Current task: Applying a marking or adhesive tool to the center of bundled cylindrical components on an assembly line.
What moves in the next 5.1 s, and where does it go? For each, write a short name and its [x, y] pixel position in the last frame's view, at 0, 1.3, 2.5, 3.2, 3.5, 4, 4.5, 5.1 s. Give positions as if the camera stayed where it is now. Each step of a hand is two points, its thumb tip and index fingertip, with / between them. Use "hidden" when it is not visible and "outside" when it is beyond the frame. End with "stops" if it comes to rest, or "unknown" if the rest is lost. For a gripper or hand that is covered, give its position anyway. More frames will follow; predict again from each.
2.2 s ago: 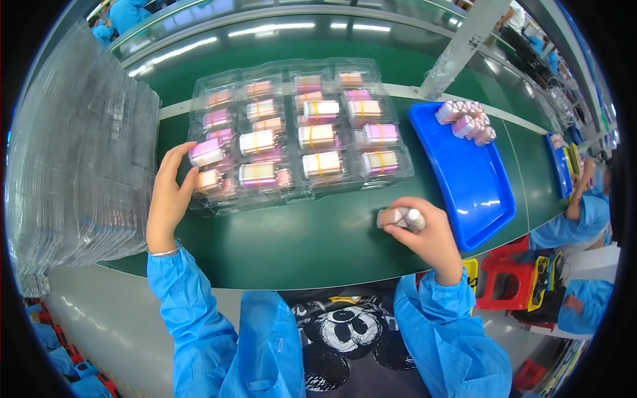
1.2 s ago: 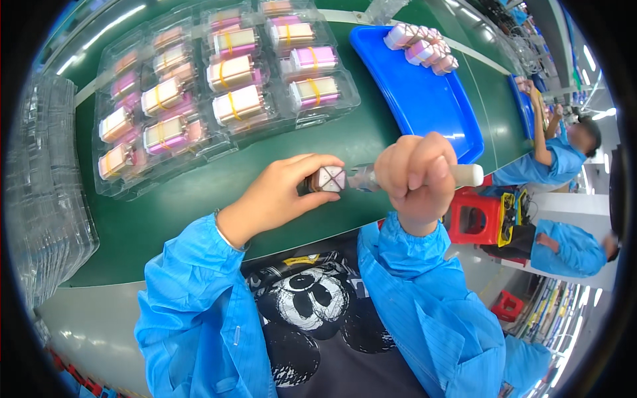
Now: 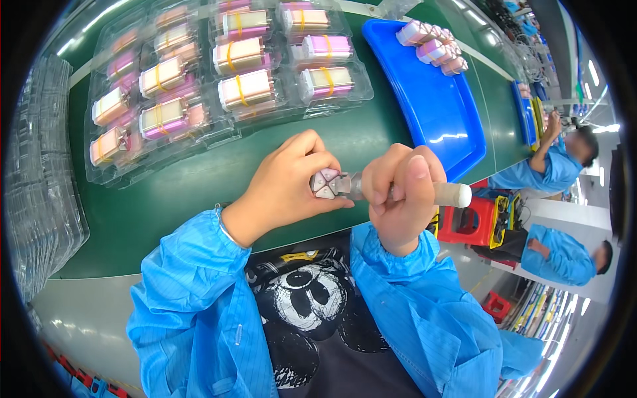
white-handled metal tool: [406, 190] [391, 199] [389, 202] [387, 153] [360, 150] [349, 148] [354, 152] [411, 165]
banded pink and white bundle: [324, 184] [316, 188] [317, 187] [296, 177] [295, 179] [296, 181] [307, 178] [338, 139]
left hand: [342, 204]/[334, 174] [328, 209]/[342, 169] [329, 197]/[322, 175] [243, 120]/[317, 126] [236, 112]/[315, 129] [240, 114]/[313, 129] [254, 113]/[308, 129] [314, 166]/[309, 116]
right hand: [413, 158]/[399, 190] [381, 166]/[375, 200] [388, 174]/[379, 205] [352, 138]/[346, 143] [322, 140]/[316, 150] [301, 146]/[304, 152] [317, 170]/[311, 149] [366, 172]/[367, 150]

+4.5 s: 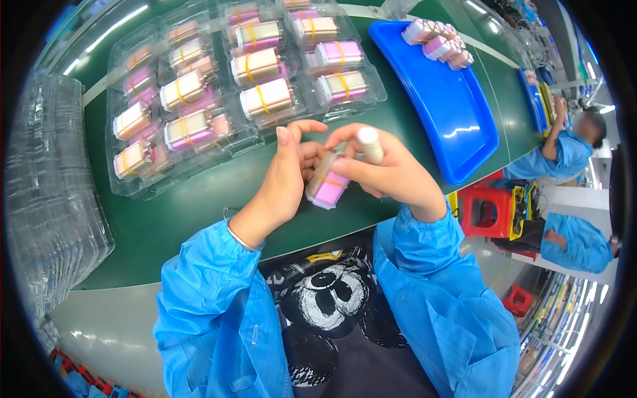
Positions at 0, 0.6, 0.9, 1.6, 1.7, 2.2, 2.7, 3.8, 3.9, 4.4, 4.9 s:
white-handled metal tool: [372, 152] [427, 160] [462, 52] [449, 54] [462, 65] [382, 175] [436, 159] [422, 168] [418, 168] [428, 165] [412, 173]
banded pink and white bundle: [329, 179] [354, 144] [347, 138] [124, 84] [122, 98] [131, 88] stops
banded pink and white bundle: [436, 47] [436, 47] [439, 47] [418, 45] [423, 58] [345, 168] [343, 171] [337, 178] [336, 177] [336, 177] [332, 187]
left hand: [275, 122]/[327, 133] [336, 168]/[327, 121] [327, 171]/[321, 124] [110, 108]/[103, 92] [110, 113]/[104, 99] [291, 186]/[281, 143] [344, 189]/[345, 154] [352, 193]/[344, 164] [352, 193]/[343, 163] [349, 202]/[342, 149] [348, 197]/[342, 173]
right hand: [338, 172]/[331, 152] [384, 170]/[384, 149] [440, 48]/[445, 37] [428, 51]/[434, 36] [436, 60]/[439, 38] [363, 189]/[347, 144] [451, 144]/[425, 159] [428, 149]/[414, 170] [420, 147]/[407, 170] [439, 139]/[423, 164] [408, 150]/[397, 174]

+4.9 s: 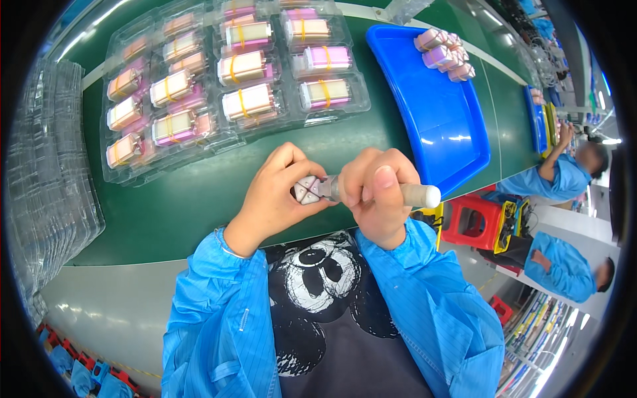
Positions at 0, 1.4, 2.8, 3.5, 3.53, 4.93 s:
white-handled metal tool: [378, 192] [363, 206] [341, 158] [415, 173] [417, 172] [432, 168]
banded pink and white bundle: [308, 190] [302, 192] [306, 202] [354, 144] [357, 142] [258, 96]
banded pink and white bundle: [436, 57] [436, 57] [436, 57] [436, 57] [436, 57] [399, 164]
left hand: [324, 200]/[319, 176] [319, 198]/[313, 179] [250, 132]/[306, 145] [302, 148]/[314, 129] [309, 148]/[316, 125] [229, 118]/[226, 91]
right hand: [376, 170]/[365, 191] [336, 185]/[338, 203] [305, 176]/[303, 168] [365, 169]/[373, 147] [367, 168]/[374, 148] [404, 175]/[407, 136]

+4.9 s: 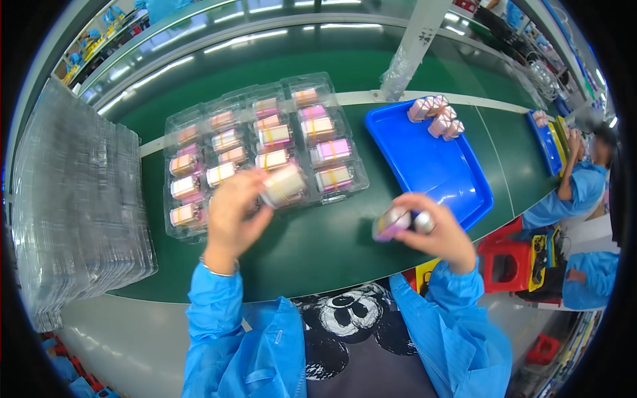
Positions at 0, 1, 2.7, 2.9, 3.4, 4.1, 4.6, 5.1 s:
white-handled metal tool: [422, 223] [413, 233] [386, 245] [387, 248] [373, 252] [376, 254] [367, 257] [382, 220]
banded pink and white bundle: [282, 186] [222, 151] stops
banded pink and white bundle: [392, 224] [340, 237] [335, 247] [331, 246] [332, 251] [326, 252] [328, 253] [310, 253]
left hand: [265, 199]/[261, 182] [345, 253]/[347, 223] [346, 261]/[348, 222] [345, 263]/[346, 225] [348, 263]/[340, 244] [342, 265]/[342, 240] [340, 263]/[336, 245] [280, 218]/[325, 213]
right hand: [400, 233]/[397, 201] [429, 217]/[412, 223] [380, 229]/[370, 240] [390, 232]/[378, 244] [361, 237]/[355, 250] [376, 238]/[365, 251] [348, 244]/[346, 254] [359, 210]/[357, 217]

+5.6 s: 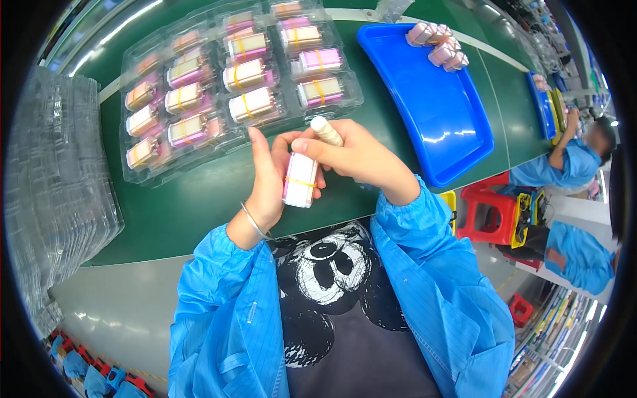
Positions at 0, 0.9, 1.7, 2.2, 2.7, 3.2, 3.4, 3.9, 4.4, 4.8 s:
white-handled metal tool: [333, 139] [399, 150] [450, 58] [470, 103] [432, 144] [356, 170] [425, 153] [394, 166] [387, 167] [400, 174]
banded pink and white bundle: [301, 180] [334, 139] [297, 115] [257, 67] [241, 25] stops
banded pink and white bundle: [441, 55] [441, 55] [437, 57] [431, 103] [390, 148] [307, 168] [306, 169] [329, 172] [331, 175] [331, 177]
left hand: [246, 122]/[313, 137] [298, 136]/[310, 129] [267, 133]/[276, 120] [230, 96]/[228, 66] [216, 34]/[208, 12] [326, 194]/[314, 139] [323, 177]/[307, 140] [335, 190]/[335, 155] [335, 192]/[334, 158] [334, 197]/[343, 159]
right hand: [296, 145]/[298, 159] [358, 158]/[353, 135] [437, 53]/[447, 43] [443, 108]/[448, 91] [401, 158]/[406, 131] [335, 185]/[326, 142] [400, 136]/[388, 133] [385, 162]/[382, 178] [375, 154]/[374, 175] [399, 160]/[390, 180]

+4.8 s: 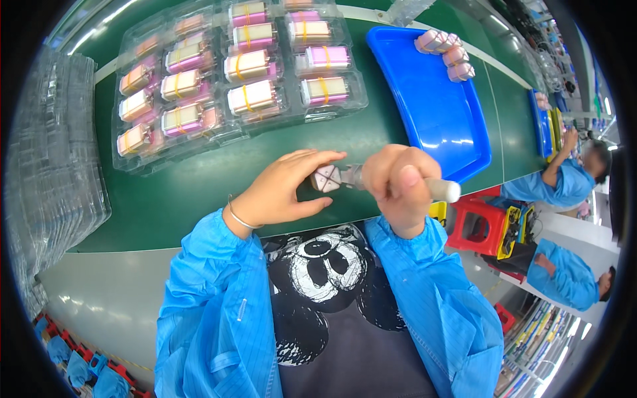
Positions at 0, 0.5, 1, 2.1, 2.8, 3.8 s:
white-handled metal tool: [400, 184] [386, 187] [392, 193] [392, 198] [373, 201] [396, 176]
banded pink and white bundle: [325, 178] [319, 183] [316, 183] [312, 191] [314, 193] [305, 188]
left hand: [328, 199]/[340, 162] [329, 199]/[330, 170] [327, 206]/[335, 167] [324, 209]/[338, 168] [329, 206]/[322, 182] [315, 198]/[320, 162]
right hand: [401, 171]/[389, 189] [379, 170]/[370, 192] [387, 177]/[378, 199] [393, 179]/[380, 202] [363, 182]/[354, 204] [374, 157]/[376, 176]

